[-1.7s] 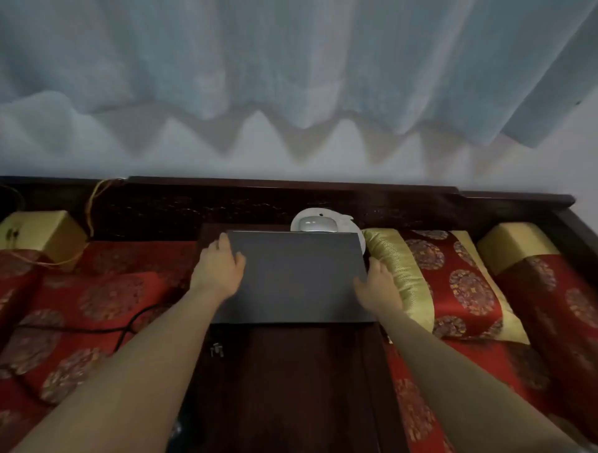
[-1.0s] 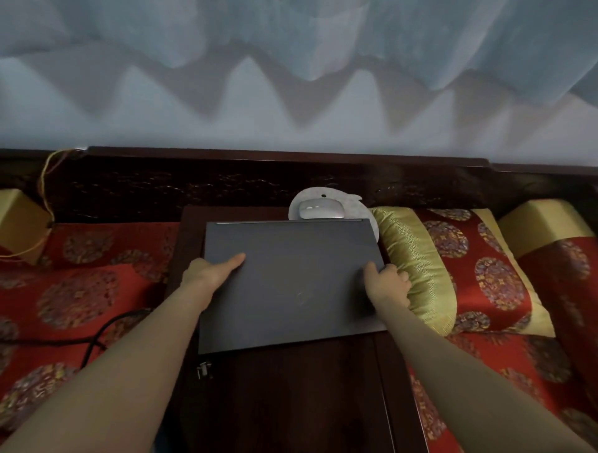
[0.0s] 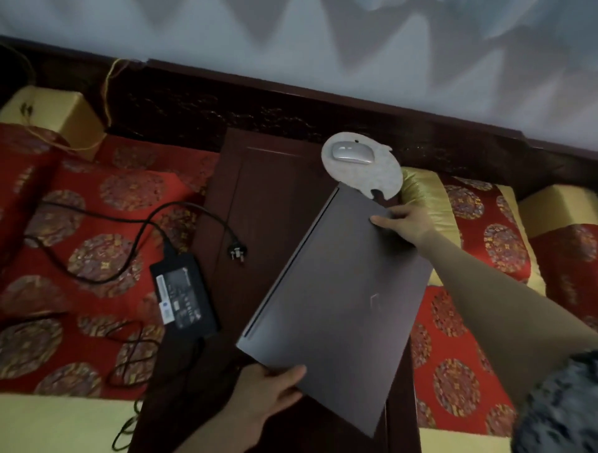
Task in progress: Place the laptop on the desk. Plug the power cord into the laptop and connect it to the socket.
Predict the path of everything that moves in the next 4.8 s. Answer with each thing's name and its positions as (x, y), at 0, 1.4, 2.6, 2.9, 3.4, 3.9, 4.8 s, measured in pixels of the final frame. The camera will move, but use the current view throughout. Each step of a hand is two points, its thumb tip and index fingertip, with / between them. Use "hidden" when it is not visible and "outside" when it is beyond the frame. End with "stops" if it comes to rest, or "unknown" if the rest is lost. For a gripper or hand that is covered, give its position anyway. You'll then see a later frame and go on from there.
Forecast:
gray laptop: (338, 304) (335, 308) (350, 306) stops
left hand: (307, 375)/(300, 359) (333, 408)/(335, 420) (234, 354)/(233, 348) (234, 341)/(242, 327) (254, 326)/(255, 318) (253, 325)/(252, 318) (265, 327)/(266, 328)
right hand: (369, 219)/(378, 220) (317, 313)/(326, 282) (312, 315)/(317, 284) (311, 315)/(316, 285) (310, 315)/(315, 285) (292, 325)/(294, 300) (292, 325)/(294, 299)

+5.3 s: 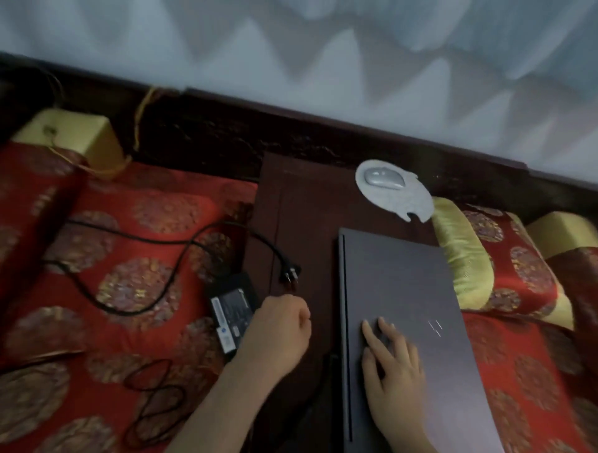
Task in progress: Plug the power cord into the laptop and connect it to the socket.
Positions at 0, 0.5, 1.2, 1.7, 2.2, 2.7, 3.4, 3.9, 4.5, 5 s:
black power cord with three-pin plug: (190, 243) (190, 243) (169, 121) outside outside outside outside outside outside outside
left hand: (307, 315)/(312, 318) (179, 232)/(184, 223) (140, 139)/(142, 129) outside outside outside outside outside outside outside
right hand: (369, 354)/(361, 326) (295, 263)/(307, 255) (320, 152)/(335, 149) (95, 18)/(76, 12) outside outside outside outside outside outside

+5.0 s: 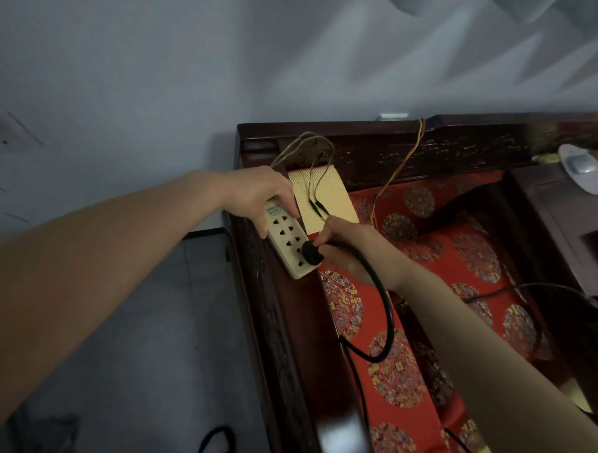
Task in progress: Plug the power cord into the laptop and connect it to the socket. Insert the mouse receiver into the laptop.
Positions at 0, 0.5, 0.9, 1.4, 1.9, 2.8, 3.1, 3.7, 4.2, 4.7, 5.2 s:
black power cord with three-pin plug: (377, 360) (359, 363) (353, 359) (339, 351) (453, 292) stops
silver wireless mouse: (581, 163) (581, 163) (581, 163) (581, 163) (581, 163) (581, 163) (581, 163) (581, 163) (581, 163) (582, 162) outside
left hand: (272, 237)/(302, 214) (271, 237)/(302, 214) (272, 238)/(302, 215) (271, 240)/(298, 215) (351, 189)/(356, 165) outside outside outside outside outside outside
right hand: (322, 244)/(319, 245) (317, 246)/(316, 244) (310, 247)/(311, 245) (307, 252)/(304, 246) (497, 314)/(479, 298) outside outside outside outside (592, 169)/(583, 155) outside

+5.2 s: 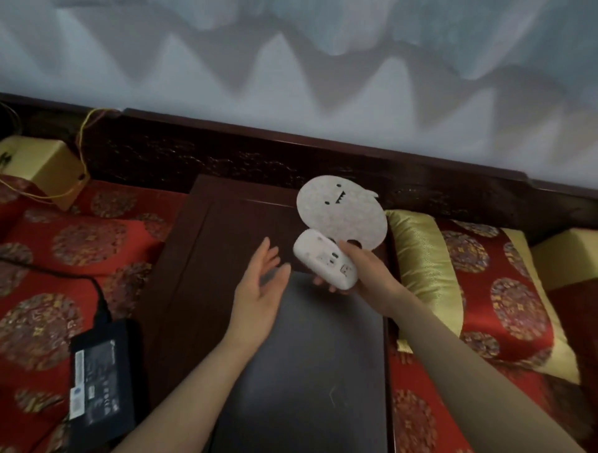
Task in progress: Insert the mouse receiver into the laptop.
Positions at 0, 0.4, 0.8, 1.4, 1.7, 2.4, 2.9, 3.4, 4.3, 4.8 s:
gray laptop: (304, 374) (304, 374) (304, 374) (304, 374) (304, 374) (304, 374) (304, 374) (307, 376) (312, 388) (310, 400)
silver wireless mouse: (325, 260) (291, 291) (290, 295) (289, 298) (288, 283) (305, 225) (337, 205) stops
small USB mouse receiver: (345, 271) (317, 292) (314, 296) (317, 303) (314, 288) hidden hidden hidden (341, 239) (331, 269)
left hand: (289, 267)/(271, 238) (283, 286)/(277, 273) (285, 290)/(275, 276) (286, 290)/(280, 276) (282, 276)/(276, 261) (295, 236)/(292, 228) (276, 246)/(280, 226) (283, 280)/(250, 278) (252, 313)/(238, 285) (254, 323)/(236, 285)
right hand: (338, 241)/(315, 260) (315, 282)/(315, 279) (315, 295)/(313, 285) (328, 302)/(313, 301) (314, 289)/(310, 282) (341, 218)/(341, 241) (346, 200)/(359, 213) (324, 268)/(348, 285) (348, 240)/(339, 230) (332, 263)/(325, 253)

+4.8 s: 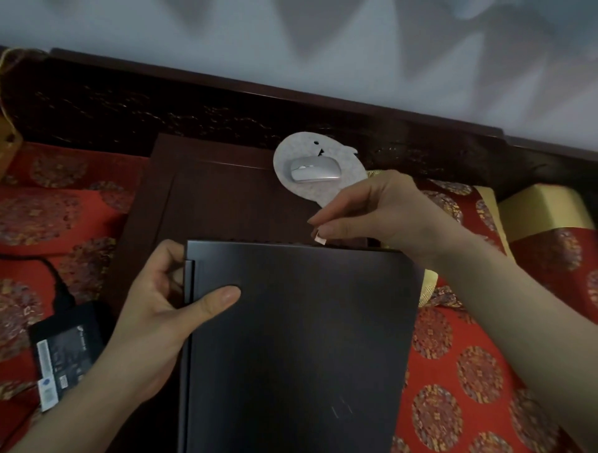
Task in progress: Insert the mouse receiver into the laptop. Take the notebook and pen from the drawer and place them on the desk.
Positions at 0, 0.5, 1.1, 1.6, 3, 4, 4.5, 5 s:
gray laptop: (297, 360) (299, 357) (299, 346) (298, 345) (295, 346) (291, 347) (272, 403) (272, 403)
small USB mouse receiver: (320, 238) (328, 237) (325, 222) (323, 228) (322, 222) (301, 239) (302, 245) hidden
left hand: (242, 307)/(217, 263) (246, 294)/(219, 264) (256, 289)/(228, 255) (257, 282)/(228, 252) (251, 259)/(229, 244) (255, 256)/(225, 252) (196, 223)/(203, 221) unknown
right hand: (322, 232)/(313, 221) (327, 233)/(315, 226) (330, 226)/(324, 214) (328, 229)/(323, 220) (331, 211)/(323, 222) (301, 243)/(299, 239) (308, 230)/(319, 201) unknown

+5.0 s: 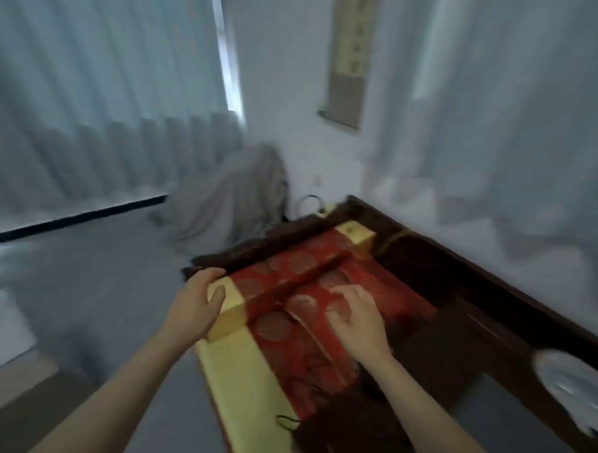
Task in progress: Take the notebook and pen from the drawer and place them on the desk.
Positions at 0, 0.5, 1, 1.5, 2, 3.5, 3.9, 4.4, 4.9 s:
left hand: (221, 285)/(222, 269) outside outside outside outside outside outside outside outside
right hand: (330, 308)/(327, 292) outside outside outside outside outside outside outside outside

